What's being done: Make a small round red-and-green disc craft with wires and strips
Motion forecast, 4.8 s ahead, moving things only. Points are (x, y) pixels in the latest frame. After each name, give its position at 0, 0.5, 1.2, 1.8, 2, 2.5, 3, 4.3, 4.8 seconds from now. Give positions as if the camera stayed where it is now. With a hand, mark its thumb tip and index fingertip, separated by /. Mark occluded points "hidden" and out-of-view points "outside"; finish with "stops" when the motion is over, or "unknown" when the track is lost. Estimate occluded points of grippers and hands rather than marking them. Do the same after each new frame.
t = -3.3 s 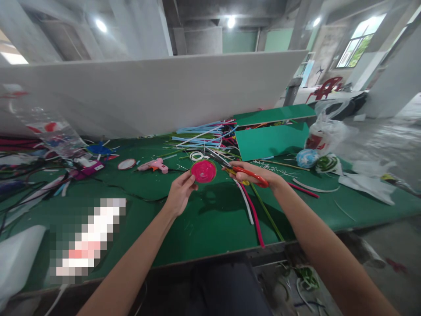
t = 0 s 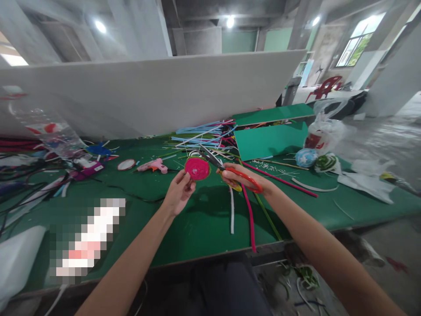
red disc with green rim and wire spokes: (197, 169) (198, 169) (189, 169) (197, 172) (198, 172) (200, 173) (201, 173) (209, 173) (194, 166)
scissors with red and yellow handles: (228, 172) (226, 173) (236, 169) (228, 174) (228, 174) (229, 174) (231, 167) (231, 164) (230, 169)
left hand: (191, 173)/(189, 175) (194, 174)/(191, 175) (181, 168)/(180, 163) (188, 171)/(189, 164) (190, 172)/(191, 166) (193, 173)/(194, 168) (192, 173)/(193, 168) (204, 179)/(205, 181) (192, 173)/(192, 173)
right hand: (221, 173)/(222, 177) (218, 171)/(225, 180) (233, 180)/(227, 170) (223, 183)/(219, 173) (222, 182)/(219, 173) (218, 176)/(227, 181) (220, 171)/(224, 170) (220, 170)/(220, 159) (220, 171)/(219, 168)

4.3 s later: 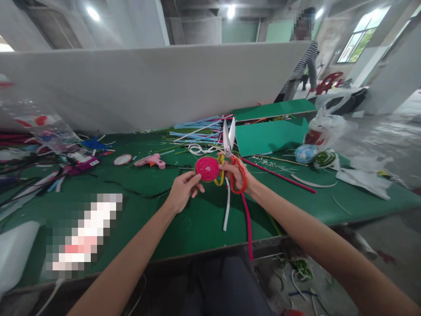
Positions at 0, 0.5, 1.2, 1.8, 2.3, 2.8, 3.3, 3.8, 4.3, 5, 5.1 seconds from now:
red disc with green rim and wire spokes: (207, 169) (192, 161) (199, 164) (201, 166) (199, 170) (202, 174) (203, 175) (204, 176) (199, 173) (188, 173) (188, 174)
scissors with red and yellow handles: (230, 159) (229, 164) (229, 166) (233, 159) (239, 151) (238, 167) (234, 170) (232, 171) (234, 166) stops
left hand: (202, 174)/(203, 176) (189, 168)/(189, 169) (194, 170)/(195, 172) (195, 171)/(197, 173) (191, 174)/(192, 174) (192, 175)/(194, 177) (195, 177)/(198, 177) (195, 177)/(196, 177) (190, 172)/(193, 170) (178, 168)/(176, 165) (177, 168)/(175, 165)
right hand: (218, 165)/(219, 155) (218, 166)/(218, 164) (217, 168)/(218, 169) (222, 155)/(226, 164) (233, 156)/(229, 151) (237, 175)/(232, 173) (229, 179)/(224, 176) (222, 178)/(224, 180) (228, 174)/(227, 171) (227, 179)/(225, 166) (230, 180)/(227, 165)

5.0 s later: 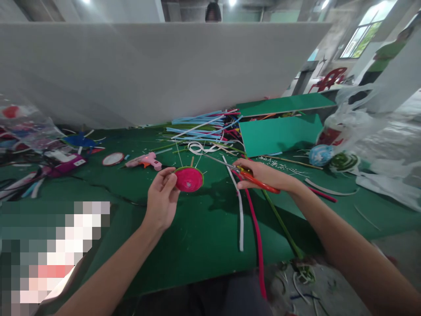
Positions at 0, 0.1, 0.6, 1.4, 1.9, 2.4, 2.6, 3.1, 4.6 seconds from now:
red disc with green rim and wire spokes: (189, 180) (188, 180) (199, 185) (202, 185) (203, 185) (204, 187) (204, 187) (204, 186) (208, 180)
scissors with red and yellow handles: (241, 173) (243, 171) (237, 181) (236, 181) (238, 182) (238, 185) (238, 185) (239, 177) (240, 158)
left hand: (176, 174)/(174, 170) (176, 174)/(173, 169) (189, 180)/(184, 176) (192, 182)/(187, 179) (193, 182)/(188, 179) (193, 182)/(190, 173) (193, 183)/(190, 171) (193, 182)/(190, 169) (196, 185)/(196, 181)
right hand: (236, 187)/(232, 170) (240, 188)/(234, 169) (233, 202)/(224, 179) (232, 200)/(224, 180) (226, 190)/(226, 183) (224, 192)/(230, 187) (225, 193)/(231, 188) (225, 182)/(233, 182) (233, 171)/(229, 160)

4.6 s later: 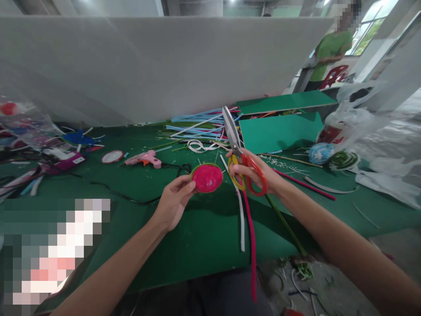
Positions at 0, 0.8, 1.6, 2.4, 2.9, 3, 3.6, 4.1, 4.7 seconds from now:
red disc with green rim and wire spokes: (207, 178) (207, 180) (206, 179) (204, 185) (203, 184) (203, 184) (201, 184) (206, 188) (204, 182)
scissors with red and yellow handles: (239, 156) (242, 174) (242, 172) (241, 178) (239, 178) (239, 178) (236, 184) (237, 162) (233, 161)
left hand: (195, 183)/(195, 179) (195, 182)/(195, 178) (194, 181)/(194, 178) (191, 181)/(183, 176) (191, 180)/(183, 175) (192, 180)/(183, 175) (191, 178)/(181, 175) (196, 183)/(184, 178) (202, 187)/(198, 183)
right hand: (233, 168)/(228, 157) (243, 192)/(231, 180) (230, 176)/(238, 176) (247, 201)/(231, 181) (244, 203)/(229, 181) (242, 203)/(227, 181) (225, 190)/(227, 183) (228, 182)/(225, 163) (226, 179)/(222, 162)

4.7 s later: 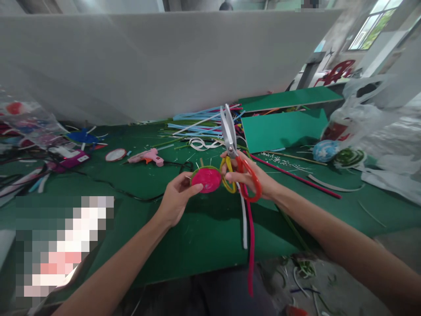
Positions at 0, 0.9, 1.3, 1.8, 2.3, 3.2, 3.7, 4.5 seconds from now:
scissors with red and yellow handles: (235, 158) (240, 176) (241, 180) (249, 162) (238, 179) (238, 181) (237, 182) (243, 160)
left hand: (204, 185)/(199, 180) (198, 185)/(194, 180) (200, 185)/(196, 180) (197, 183)/(192, 174) (198, 184)/(193, 179) (200, 185)/(197, 181) (200, 183)/(197, 178) (202, 186)/(202, 175)
right hand: (228, 177)/(224, 160) (237, 195)/(227, 177) (228, 188)/(231, 184) (235, 172)/(237, 166) (240, 203)/(228, 179) (241, 209)/(227, 180) (226, 190)/(227, 184) (233, 170)/(233, 159)

